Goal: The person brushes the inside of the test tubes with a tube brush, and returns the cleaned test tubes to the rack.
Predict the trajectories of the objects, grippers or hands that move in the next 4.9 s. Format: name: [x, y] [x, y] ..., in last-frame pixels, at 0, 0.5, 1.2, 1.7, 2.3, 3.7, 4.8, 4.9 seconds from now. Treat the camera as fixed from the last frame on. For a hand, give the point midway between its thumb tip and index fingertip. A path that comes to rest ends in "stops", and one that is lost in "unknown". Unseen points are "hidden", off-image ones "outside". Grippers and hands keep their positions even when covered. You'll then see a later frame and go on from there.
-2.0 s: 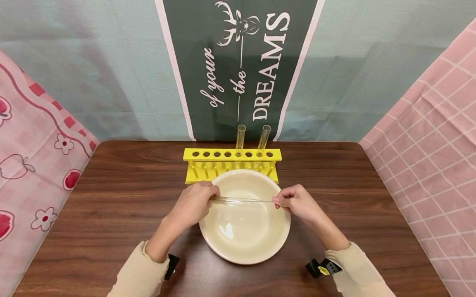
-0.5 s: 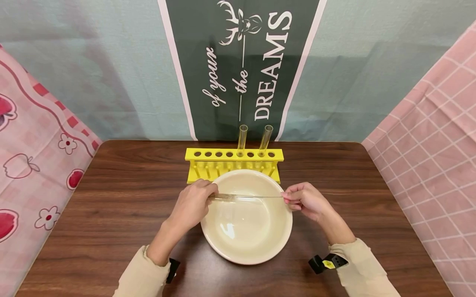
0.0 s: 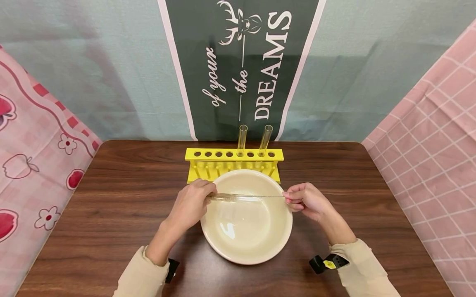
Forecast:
clear glass test tube: [224, 197] [222, 196] [217, 194] [214, 194] [213, 194] [197, 193] [189, 196] [189, 196]
wire-handled tube brush: [245, 196] [246, 196] [248, 195] [248, 195] [249, 195] [262, 196] [271, 198] [270, 198]
left hand: [214, 198] [210, 197] [205, 195] [202, 195] [200, 195] [180, 195] [174, 201] [176, 201]
right hand: [291, 200] [293, 199] [296, 198] [299, 199] [299, 200] [314, 202] [323, 206] [322, 206]

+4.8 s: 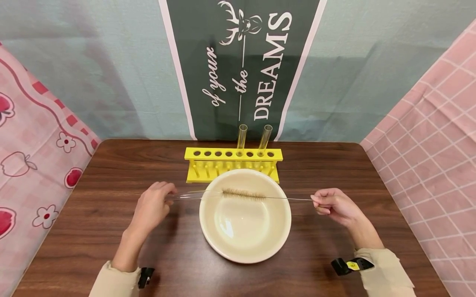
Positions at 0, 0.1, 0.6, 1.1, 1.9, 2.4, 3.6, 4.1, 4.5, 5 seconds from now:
clear glass test tube: [189, 196] [189, 195] [191, 199] [192, 204] [195, 200] [200, 201] [222, 205] [227, 201] stops
wire-handled tube brush: [270, 197] [269, 198] [271, 201] [270, 205] [262, 204] [256, 204] [230, 207] [234, 203] [236, 203] [240, 202]
left hand: [174, 200] [175, 200] [179, 205] [181, 208] [181, 204] [185, 205] [208, 207] [214, 203] stops
right hand: [322, 205] [321, 206] [324, 208] [322, 207] [312, 212] [306, 211] [274, 218] [277, 210] [281, 210] [286, 209]

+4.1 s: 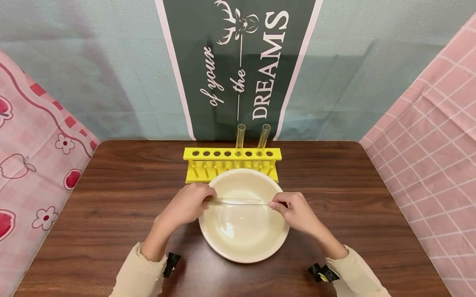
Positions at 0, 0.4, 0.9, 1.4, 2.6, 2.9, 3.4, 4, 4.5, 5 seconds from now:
clear glass test tube: [225, 201] [225, 202] [224, 201] [220, 201] [179, 194] [166, 180] [165, 161] [175, 135] [187, 124] [190, 127]
wire-handled tube brush: [233, 203] [235, 203] [239, 202] [242, 201] [277, 197] [282, 203] [281, 204] stops
left hand: [212, 203] [212, 202] [210, 202] [207, 202] [166, 198] [157, 192] [164, 175] [181, 147] [193, 138] [195, 138]
right hand: [276, 209] [279, 209] [285, 208] [288, 208] [329, 206] [337, 212] [335, 215] stops

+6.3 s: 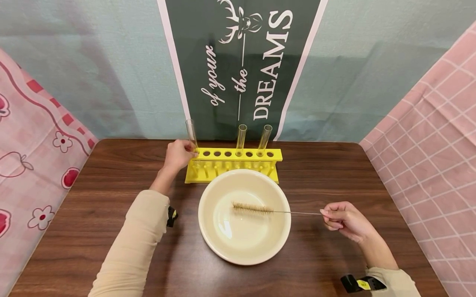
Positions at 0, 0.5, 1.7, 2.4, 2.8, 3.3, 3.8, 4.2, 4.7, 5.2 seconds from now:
clear glass test tube: [240, 147] [240, 147] [240, 147] [240, 147] [240, 146] [239, 143] [237, 128] [231, 122] [220, 138] [209, 168]
left hand: [199, 152] [198, 153] [234, 150] [245, 152] [245, 153] [245, 151] [244, 138] [238, 134] [218, 150] [201, 175]

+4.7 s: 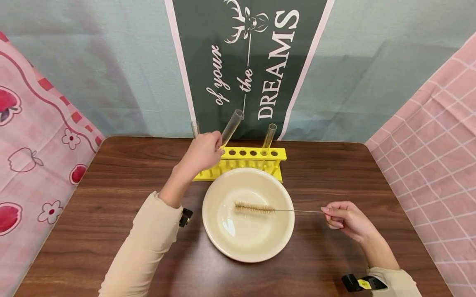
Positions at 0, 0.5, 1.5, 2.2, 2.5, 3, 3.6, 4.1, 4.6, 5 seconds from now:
wire-handled tube brush: [282, 210] [281, 210] [284, 209] [289, 196] [287, 196] [285, 199] [284, 201] [282, 204] stops
clear glass test tube: [225, 138] [213, 167] [198, 188] [201, 188] [201, 189] [201, 191] [199, 195] stops
left hand: [223, 150] [206, 174] [191, 192] [192, 192] [194, 192] [196, 194] [194, 200] stops
right hand: [334, 218] [333, 218] [336, 219] [344, 209] [342, 209] [341, 210] [337, 209] stops

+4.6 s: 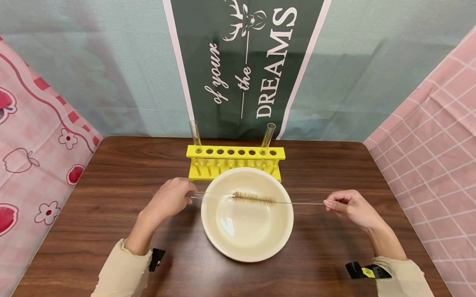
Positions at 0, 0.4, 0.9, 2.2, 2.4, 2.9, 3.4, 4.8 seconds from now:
wire-handled tube brush: [282, 202] [281, 203] [280, 205] [274, 202] [274, 200] [269, 195] [267, 192] [231, 195]
clear glass test tube: [197, 195] [197, 195] [197, 196] [198, 193] [199, 192] [199, 187] [200, 185] [220, 191]
left hand: [194, 202] [195, 202] [195, 203] [198, 199] [199, 196] [196, 192] [196, 190] [216, 193]
right hand: [334, 208] [334, 210] [334, 210] [327, 207] [327, 205] [321, 202] [319, 198] [281, 204]

